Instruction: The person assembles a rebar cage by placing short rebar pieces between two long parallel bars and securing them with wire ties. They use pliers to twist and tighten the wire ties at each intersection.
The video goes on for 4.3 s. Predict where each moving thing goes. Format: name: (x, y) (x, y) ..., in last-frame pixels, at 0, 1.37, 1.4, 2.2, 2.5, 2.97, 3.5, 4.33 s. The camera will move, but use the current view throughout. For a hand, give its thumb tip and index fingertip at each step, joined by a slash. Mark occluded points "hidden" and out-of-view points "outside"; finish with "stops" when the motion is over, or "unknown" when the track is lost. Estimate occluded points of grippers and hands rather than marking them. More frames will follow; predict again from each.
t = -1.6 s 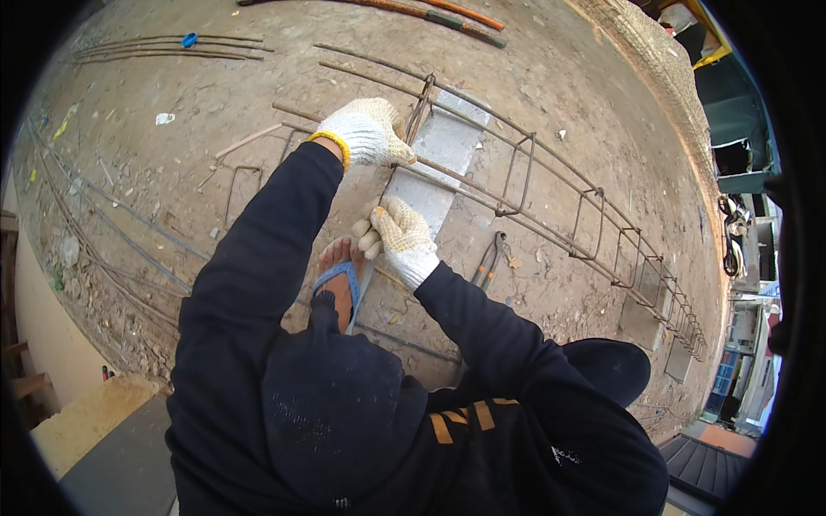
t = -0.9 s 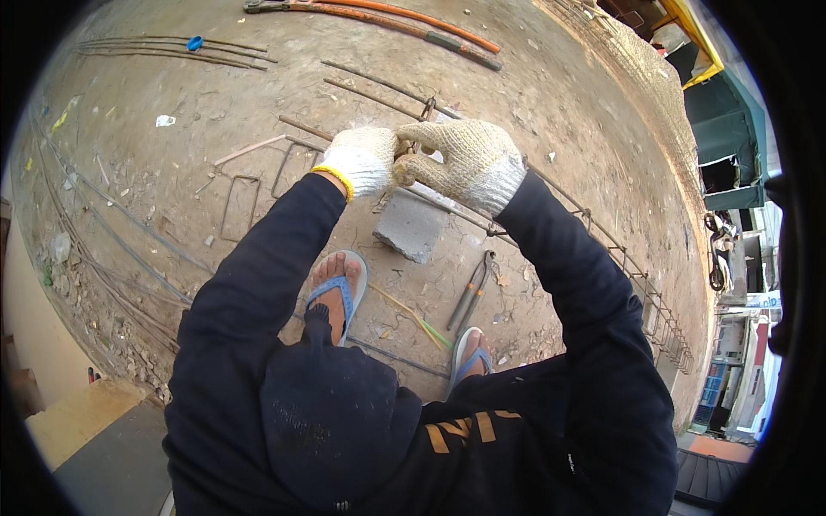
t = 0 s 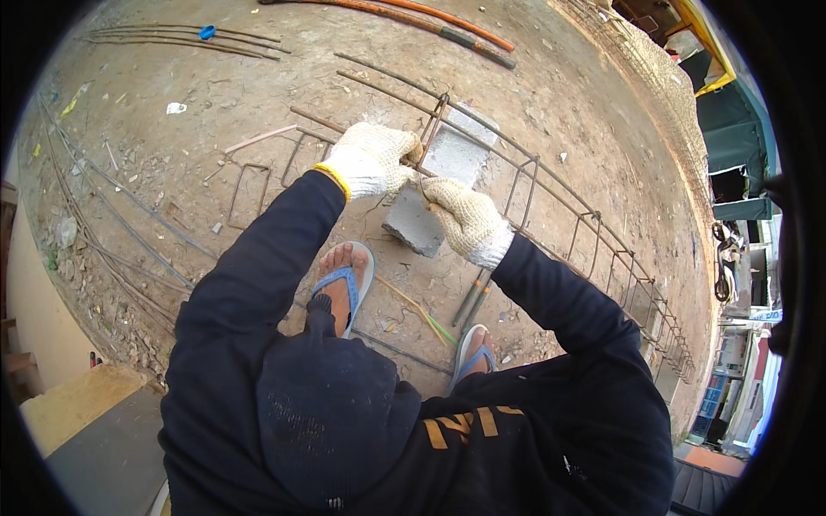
thin tie wire: (413, 182) (429, 191) (428, 192) (424, 182) (425, 177) (424, 168) (423, 159) (395, 193)
left hand: (414, 172)/(413, 155) (420, 175)/(411, 159) (420, 175)/(411, 158) (420, 170)/(406, 155) (419, 171)/(409, 157) (421, 173)/(410, 156) (421, 172)/(412, 157) (430, 163)/(407, 151)
right hand: (435, 208)/(427, 198) (445, 236)/(448, 211) (444, 232)/(450, 212) (450, 192)/(466, 160) (432, 201)/(445, 177) (431, 176)/(424, 171) (438, 154)/(437, 151) (401, 220)/(413, 192)

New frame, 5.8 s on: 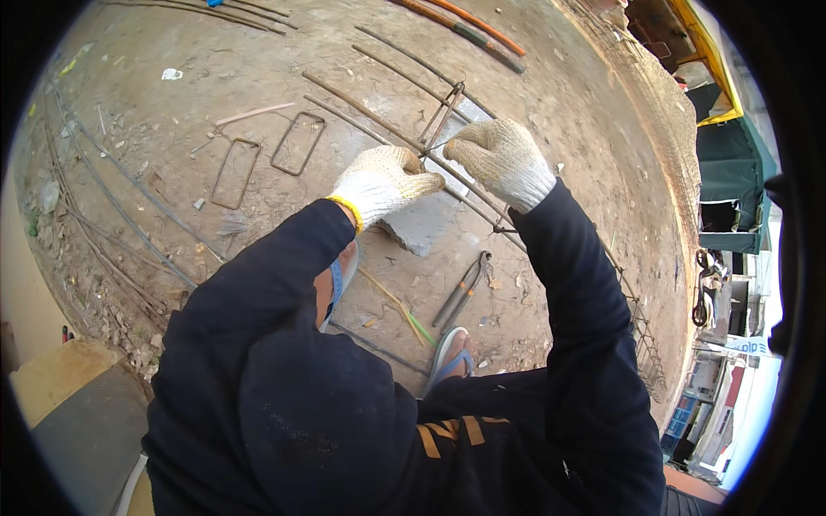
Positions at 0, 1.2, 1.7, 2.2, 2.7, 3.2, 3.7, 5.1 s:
pliers with gray and orange handles: (465, 288) (465, 288) (465, 288) (465, 287) (479, 305) (440, 216) (475, 198) (395, 234)
thin tie wire: (432, 151) (412, 170) (395, 171) (403, 172) stops
left hand: (435, 175)/(413, 173) (432, 158)/(418, 151) (363, 174)/(355, 162) (397, 159)/(403, 176) (458, 284)/(458, 279) (501, 233)/(508, 246) (484, 189)/(524, 208) (399, 210)/(443, 235)
right hand: (455, 153)/(455, 155) (351, 214)/(356, 201) (466, 307)/(476, 301) (458, 301)/(469, 308) (540, 345)/(548, 340) (479, 237)/(500, 228) (479, 189)/(502, 194) (433, 282)/(385, 292)

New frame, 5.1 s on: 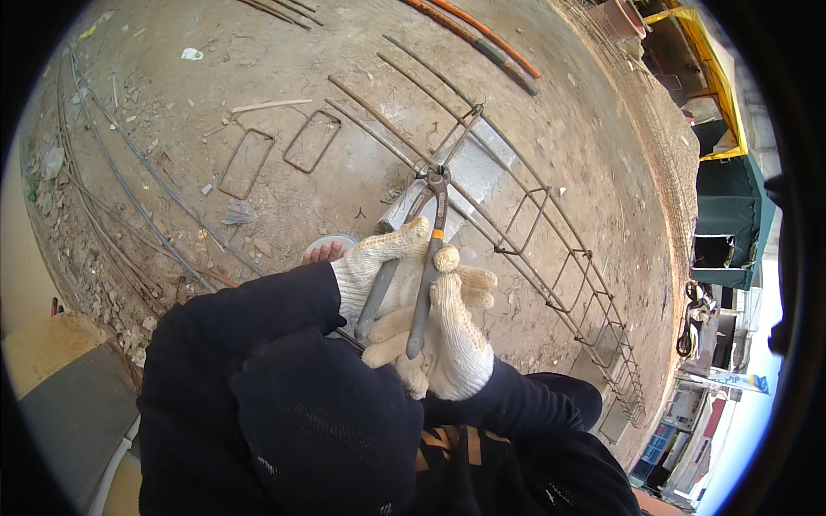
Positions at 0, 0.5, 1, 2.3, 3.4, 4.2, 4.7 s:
pliers with gray and orange handles: (416, 245) (469, 240) (391, 197) (417, 258) (537, 372) (519, 361) (532, 336)
thin tie wire: (426, 177) (426, 177) (410, 173) (402, 168) (541, 310) (494, 299) (539, 314)
left hand: (415, 220)/(452, 249) (386, 247)/(373, 257) (312, 214)/(301, 165) (350, 263)/(317, 274) (441, 376)/(432, 358) (462, 382)/(468, 352) (481, 315)/(478, 297)
right hand: (441, 293)/(392, 298) (470, 346)/(461, 338) (410, 150)/(349, 146) (379, 158)/(364, 163) (541, 332)/(521, 340) (496, 313)/(491, 319) (543, 335)/(540, 323)

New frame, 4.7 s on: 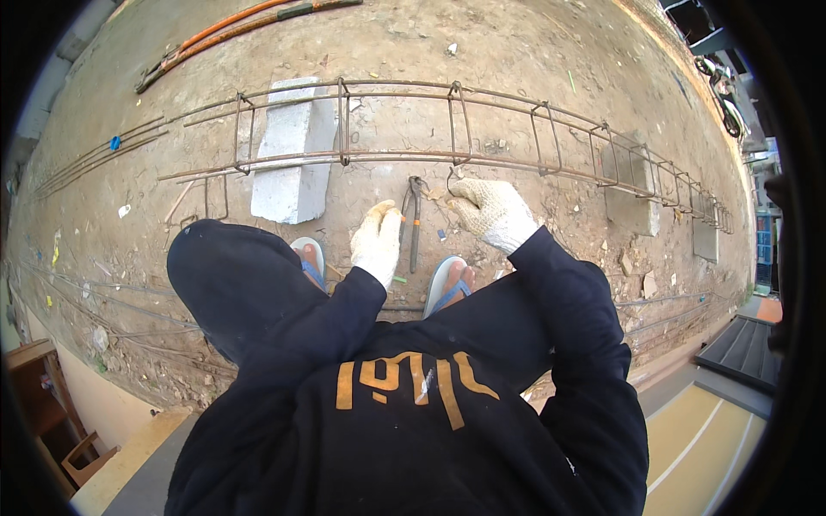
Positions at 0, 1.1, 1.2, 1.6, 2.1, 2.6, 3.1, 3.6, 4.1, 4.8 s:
thin tie wire: (452, 181) (441, 160) (434, 163) (413, 184) (418, 192) (428, 197) (450, 205) (443, 201) (453, 179) (458, 172)
left hand: (394, 221)/(389, 206) (423, 151)/(419, 133) (427, 161)/(427, 145) (405, 158)/(414, 155) (401, 179)/(408, 180) (411, 202)/(416, 200) (426, 198)/(431, 201) (428, 199)/(434, 200) (454, 201)/(459, 191) (452, 172)/(450, 165)
right hand: (454, 200)/(449, 190) (446, 184)/(448, 184) (438, 192)/(440, 193) (411, 210)/(412, 214) (421, 218)/(422, 213) (498, 171)/(512, 149) (495, 163)/(490, 160) (503, 169)/(499, 161) (474, 162)/(506, 165) (470, 159)/(508, 166)

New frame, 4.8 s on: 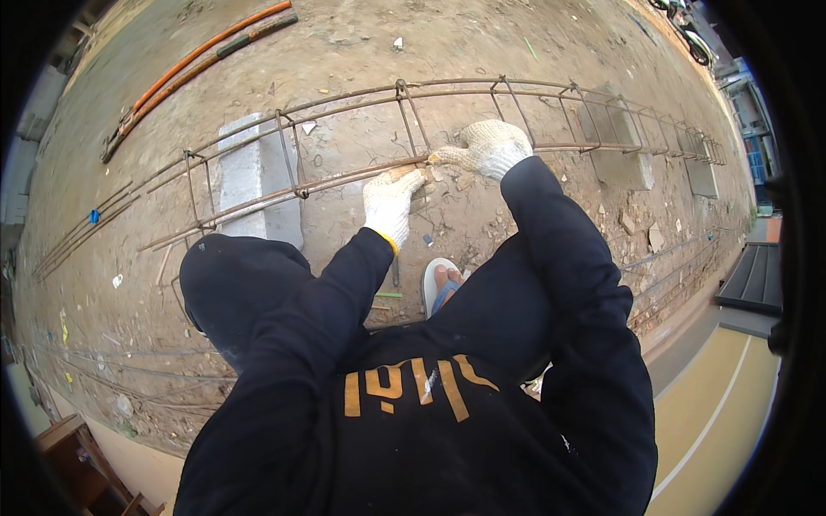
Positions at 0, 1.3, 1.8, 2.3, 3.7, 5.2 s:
thin tie wire: (426, 174) (436, 177) (407, 129) (433, 105) (428, 122) (419, 128)
left hand: (419, 176)/(417, 169) (429, 200)/(431, 191) (396, 185)/(397, 180) (421, 183)/(419, 167) (430, 177)/(419, 162) (430, 178)/(413, 154)
right hand: (435, 158)/(478, 154) (468, 156)/(461, 148) (433, 114)/(424, 114) (447, 125)/(454, 123) (442, 132)/(441, 120) (432, 107)/(431, 109)

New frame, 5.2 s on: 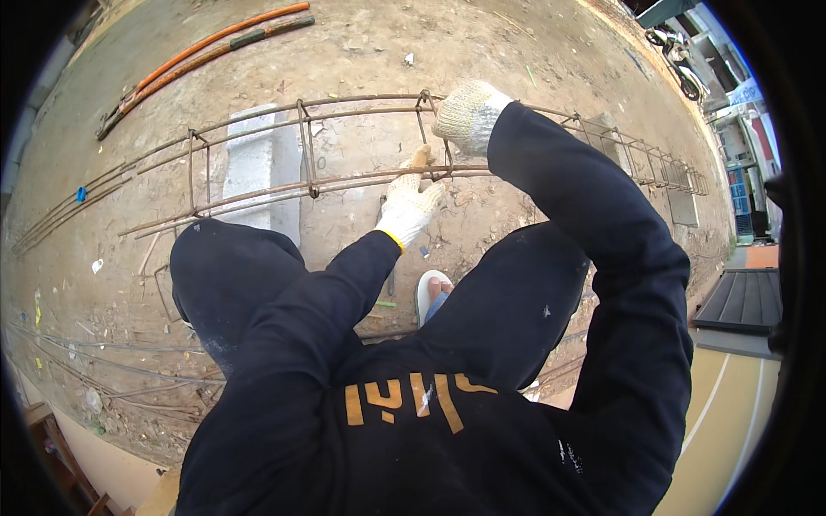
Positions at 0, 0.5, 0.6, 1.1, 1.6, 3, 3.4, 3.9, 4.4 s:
thin tie wire: (432, 139) (443, 146) (445, 145) (447, 151) (451, 159) (454, 192) (441, 230) (428, 203) (431, 207)
left hand: (437, 189)/(420, 164) (441, 190)/(433, 177) (437, 187)/(428, 175) (445, 188)/(430, 171) (442, 176)/(439, 185) (427, 166)/(438, 189) (423, 182)/(428, 180) (420, 159)/(406, 157) (452, 179)/(416, 178)
right hand: (451, 120)/(448, 122) (463, 134)/(465, 134) (463, 135)/(466, 135) (473, 139)/(470, 139) (487, 151)/(476, 149) (476, 198)/(467, 202) (458, 252)/(451, 256) (434, 233)/(431, 230) (437, 227)/(439, 229)

